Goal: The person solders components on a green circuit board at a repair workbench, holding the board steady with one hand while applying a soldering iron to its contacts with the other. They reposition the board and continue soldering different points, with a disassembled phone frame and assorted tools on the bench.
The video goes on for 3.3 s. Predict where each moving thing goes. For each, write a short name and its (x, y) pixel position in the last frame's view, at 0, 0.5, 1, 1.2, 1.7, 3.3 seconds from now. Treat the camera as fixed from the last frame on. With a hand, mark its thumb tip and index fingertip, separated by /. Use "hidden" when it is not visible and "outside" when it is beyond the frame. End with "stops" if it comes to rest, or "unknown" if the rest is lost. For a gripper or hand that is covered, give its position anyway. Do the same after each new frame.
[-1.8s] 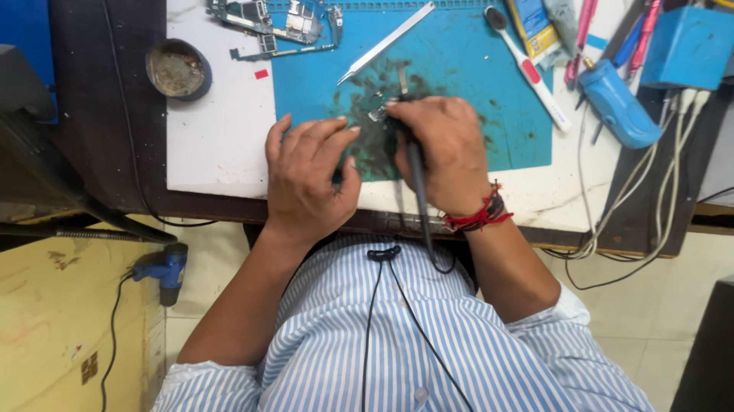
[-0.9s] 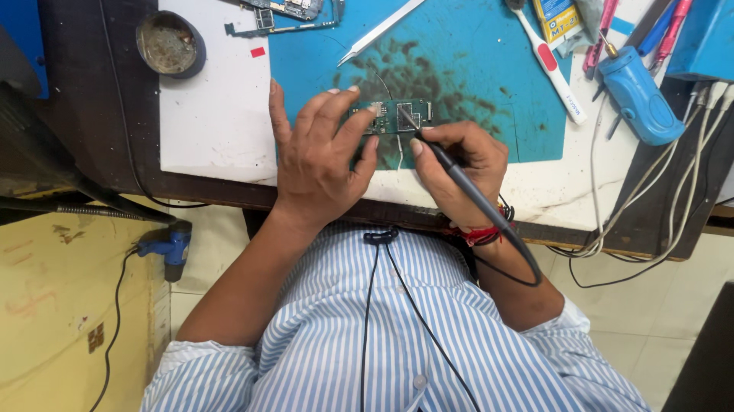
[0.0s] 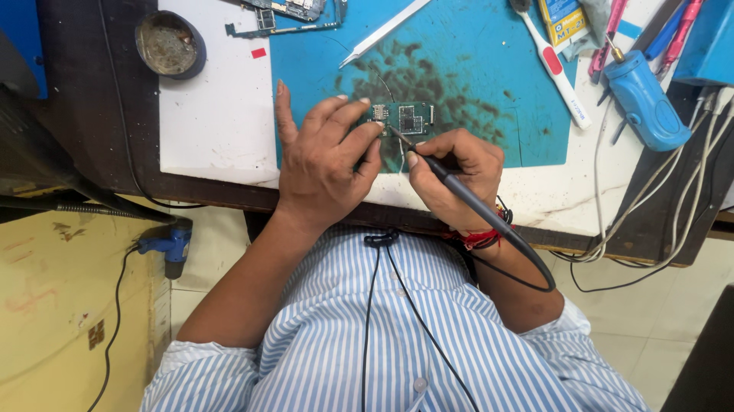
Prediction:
green circuit board: (393, 119) (387, 106) stops

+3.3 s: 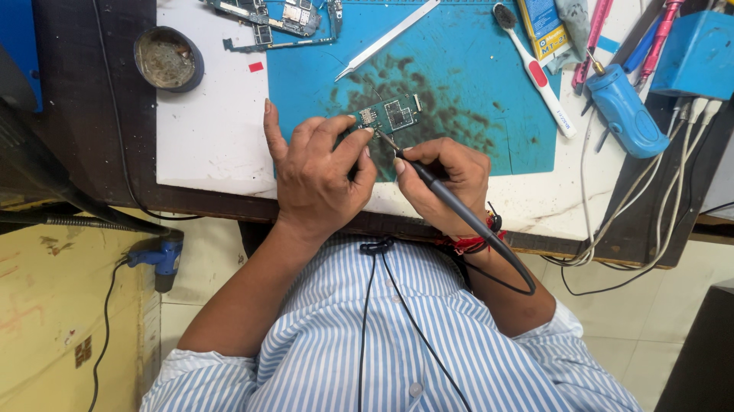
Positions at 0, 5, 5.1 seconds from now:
left hand: (367, 153)/(366, 135) (310, 35)/outside (323, 69)/(310, 32)

